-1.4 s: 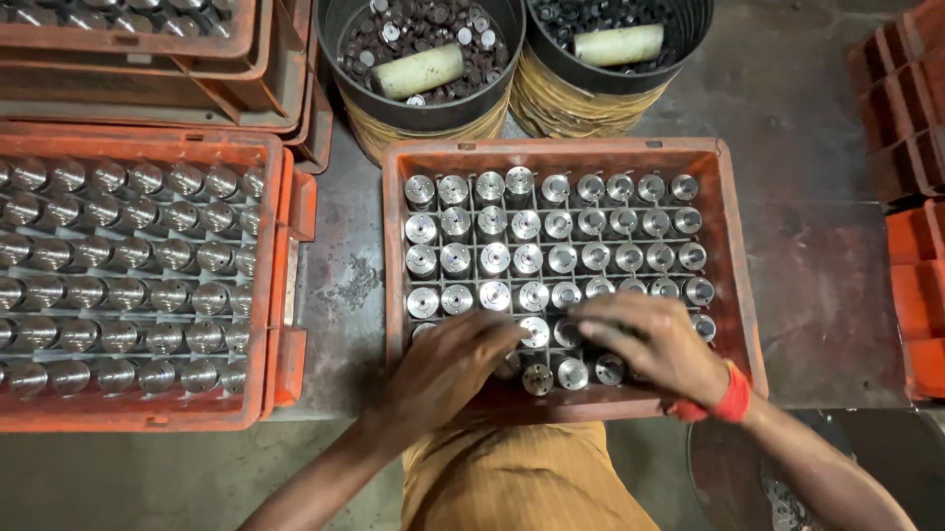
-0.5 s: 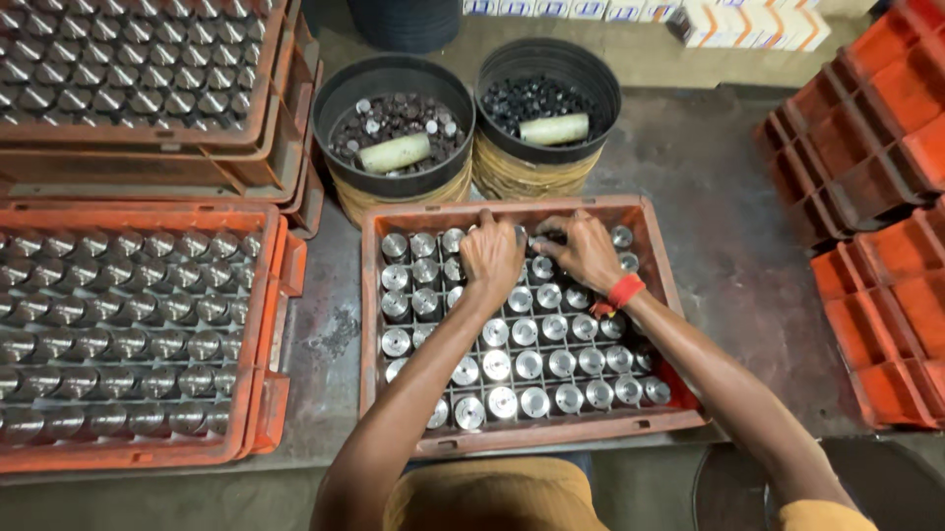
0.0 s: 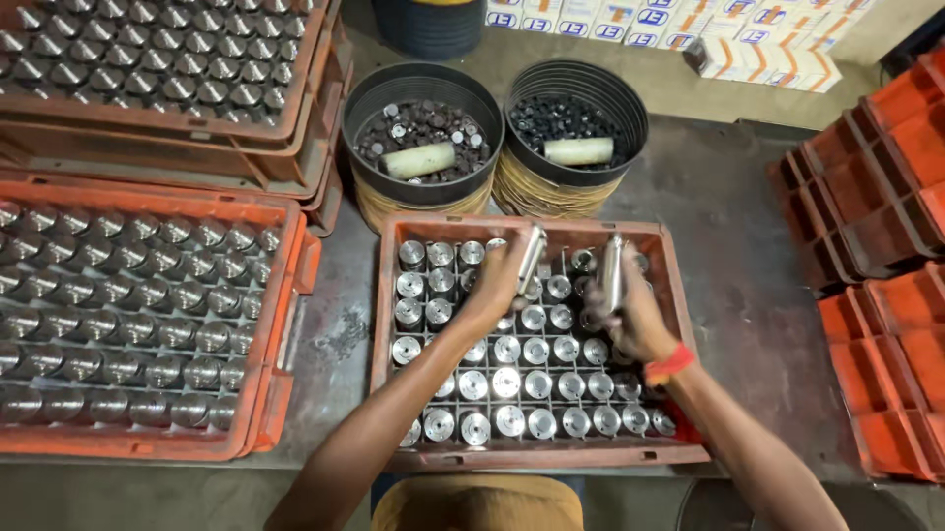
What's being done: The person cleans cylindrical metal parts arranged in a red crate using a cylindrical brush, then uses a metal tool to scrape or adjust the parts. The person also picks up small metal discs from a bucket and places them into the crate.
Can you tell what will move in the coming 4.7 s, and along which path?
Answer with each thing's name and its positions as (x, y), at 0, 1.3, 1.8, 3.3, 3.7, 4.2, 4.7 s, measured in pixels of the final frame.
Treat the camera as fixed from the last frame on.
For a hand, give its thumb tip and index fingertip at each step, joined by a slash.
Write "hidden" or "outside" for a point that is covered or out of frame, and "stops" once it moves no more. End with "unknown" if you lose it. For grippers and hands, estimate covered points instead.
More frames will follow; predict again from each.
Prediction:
steel cylindrical part: (611, 274) (556, 252) stops
steel cylindrical part: hidden (577, 292) (556, 285) stops
steel cylindrical part: (565, 348) (565, 348) (565, 348) (644, 349) (566, 341) stops
steel cylindrical part: (570, 385) (570, 385) (570, 385) (570, 385) (570, 385) (592, 386) (580, 387)
left hand: (528, 227)/(540, 251) (523, 304)/(528, 266) (536, 315)/(517, 314) (521, 297)/(526, 296) (525, 359)/(542, 339) (553, 381)/(533, 365) (540, 415)/(544, 378)
right hand: (608, 248)/(608, 230) (571, 302)/(579, 272) (555, 327)/(563, 309) (645, 329)/(630, 321) (609, 358)/(603, 335) (609, 389)/(607, 369) (589, 414)/(584, 380)

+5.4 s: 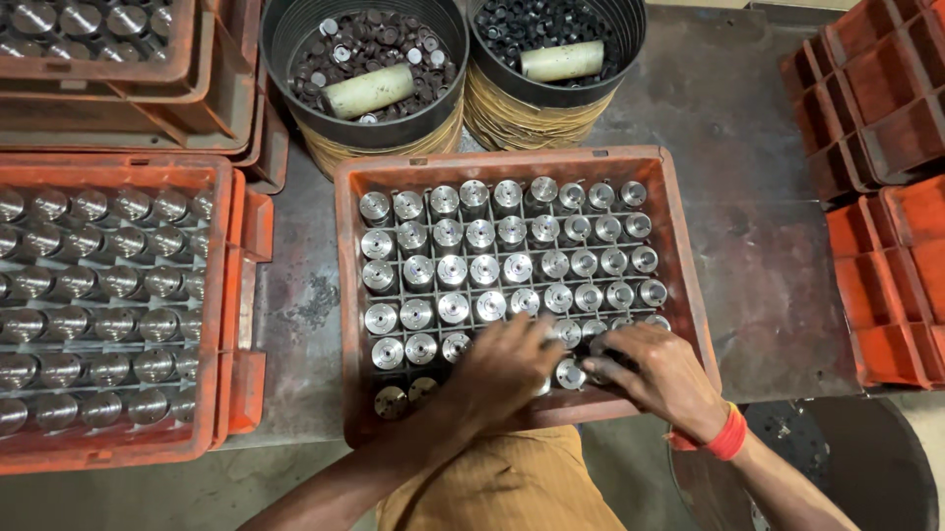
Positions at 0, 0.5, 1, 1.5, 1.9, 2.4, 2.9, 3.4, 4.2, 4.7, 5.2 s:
steel cylindrical part: (540, 380) (544, 377) (534, 369) (582, 380) (582, 380) (582, 380) (582, 380) hidden hidden hidden hidden
steel cylindrical part: (570, 375) (566, 375) (638, 344) (605, 369) (605, 369) (605, 369) (605, 369) hidden hidden hidden hidden
steel cylindrical part: (601, 195) (601, 195) (601, 195) (601, 195) (605, 198) (720, 184) (613, 191) stops
steel cylindrical part: (576, 229) (576, 229) (576, 229) (576, 229) hidden hidden hidden (604, 216) (587, 224) stops
steel cylindrical part: (607, 229) (607, 229) (607, 229) (607, 229) (607, 229) (607, 229) (645, 216) (691, 200) (619, 220) stops
steel cylindrical part: hidden hidden hidden hidden hidden hidden hidden hidden (610, 262) (683, 276) (618, 257)
left hand: (543, 352)/(558, 332) (533, 374)/(531, 375) (554, 371)/(541, 371) (559, 293)/(559, 276) (588, 201)/(567, 193) (591, 149)/(587, 173) (584, 222)/(583, 197) (614, 181)/(593, 179) (596, 279)/(576, 258) (610, 251)/(599, 257) (590, 302)/(578, 281)
right hand: (591, 370)/(602, 351) (577, 389)/(567, 372) (623, 358)/(614, 341) (632, 268)/(631, 250) (604, 208)/(611, 186) (732, 155)/(700, 146) (634, 218)/(640, 200) (749, 173)/(737, 163) (612, 274)/(618, 250) (667, 285)/(668, 259) (638, 307)/(640, 285)

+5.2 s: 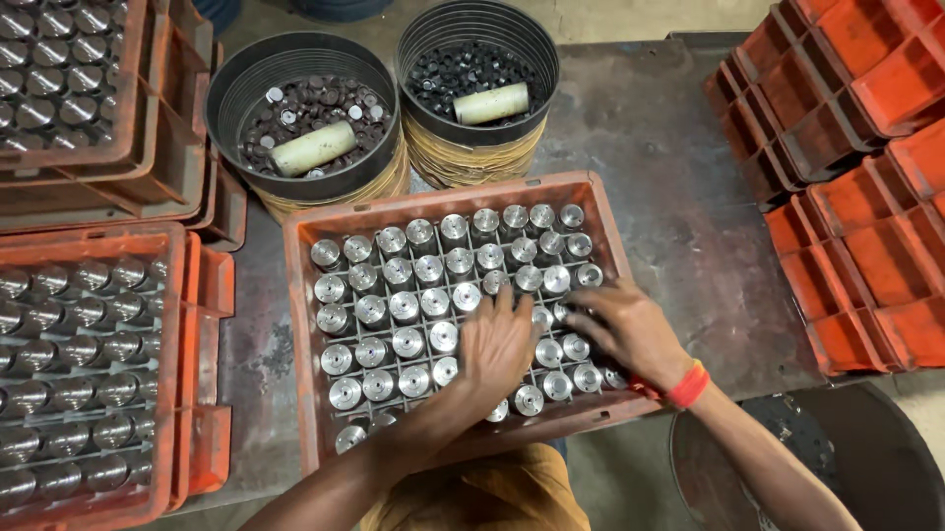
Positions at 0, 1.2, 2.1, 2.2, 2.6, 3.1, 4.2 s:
steel cylindrical part: hidden hidden (557, 383) (557, 383) (557, 383) hidden (627, 378)
left hand: (535, 324)/(521, 305) (536, 363)/(541, 347) (547, 391)/(558, 353) (551, 386)/(557, 349) (528, 364)/(553, 336) (577, 395)/(587, 366) (589, 379)/(575, 368)
right hand: (576, 324)/(574, 303) (578, 368)/(573, 344) (607, 371)/(598, 338) (612, 360)/(610, 335) (610, 360)/(606, 336) (604, 355)/(598, 333) (656, 364)/(651, 346)

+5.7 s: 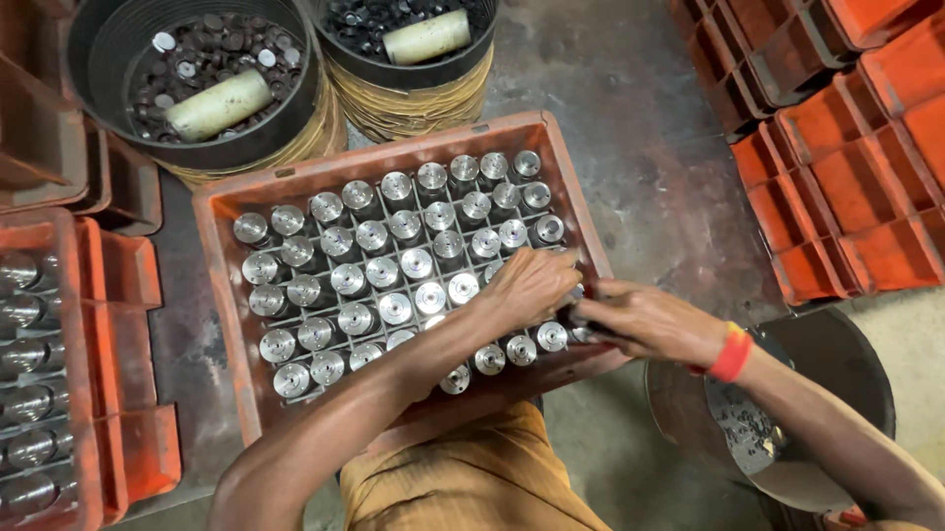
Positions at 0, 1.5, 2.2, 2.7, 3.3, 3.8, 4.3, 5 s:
steel cylindrical part: hidden (557, 258) (610, 288) (615, 294) (615, 298) (619, 287) (563, 252) hidden
steel cylindrical part: hidden (549, 225) (544, 248) (549, 250) (551, 252) (560, 237) hidden hidden
left hand: (565, 294)/(564, 286) (555, 237)/(538, 221) (516, 250)/(559, 227) (541, 217)/(539, 216) (532, 236)/(547, 226) (537, 213)/(543, 206) (530, 248)/(558, 233) (529, 159)/(520, 158)
right hand: (610, 343)/(582, 315) (553, 273)/(559, 244) (616, 278)/(592, 276) (614, 290)/(606, 282) (612, 301)/(605, 284) (605, 292)/(622, 265) (564, 294)/(560, 266) (531, 201)/(543, 167)

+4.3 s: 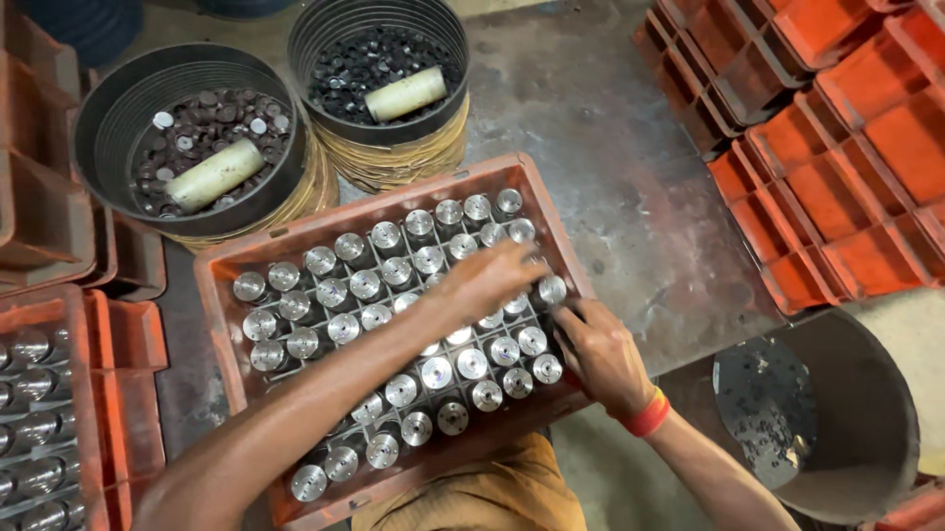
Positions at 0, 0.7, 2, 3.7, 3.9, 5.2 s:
left hand: (520, 288)/(545, 272) (514, 201)/(505, 201) (437, 245)/(440, 222) unknown
right hand: (555, 334)/(548, 307) (518, 243)/(526, 210) (530, 258)/(534, 225) (229, 232)/(215, 184) (164, 188)/(200, 182) (201, 217)/(193, 204)

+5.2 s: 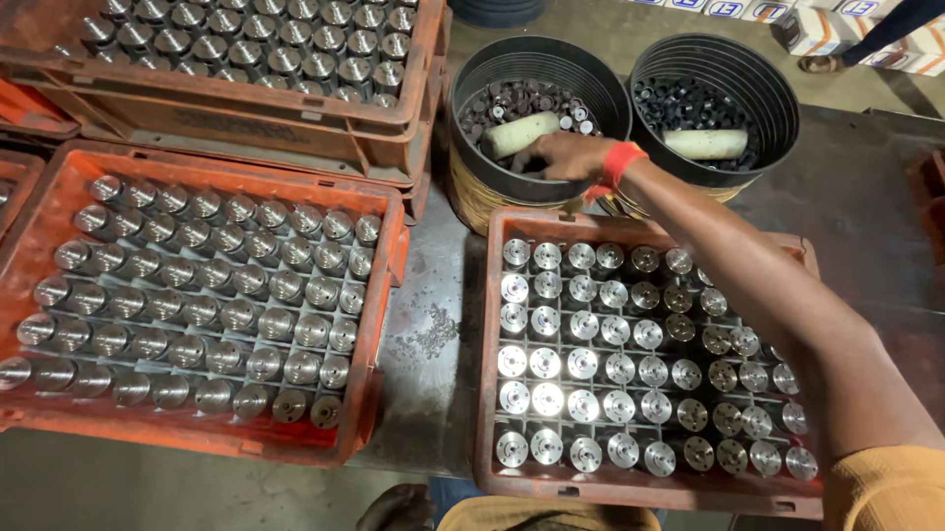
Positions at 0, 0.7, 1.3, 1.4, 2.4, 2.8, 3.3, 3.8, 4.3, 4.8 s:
handful of small metal discs: hidden hidden (558, 372) (556, 413) (423, 510) (430, 515) (508, 467) hidden hidden hidden
left hand: (428, 511)/(416, 489) (432, 520)/(423, 500) (521, 442)/(546, 396) (524, 424)/(555, 386) (396, 476)/(419, 481) (414, 482)/(434, 480) (488, 432)/(514, 439) (481, 415)/(508, 416) (525, 399)/(545, 408) (591, 410)/(597, 392)
right hand: (522, 182)/(511, 169) (529, 104)/(540, 104) (537, 347)/(535, 364) (530, 391)/(530, 394) (538, 459)/(522, 451) (537, 434)/(528, 424) (577, 448)/(568, 434) (570, 458)/(553, 435) (615, 470)/(601, 461) (627, 460)/(619, 414)

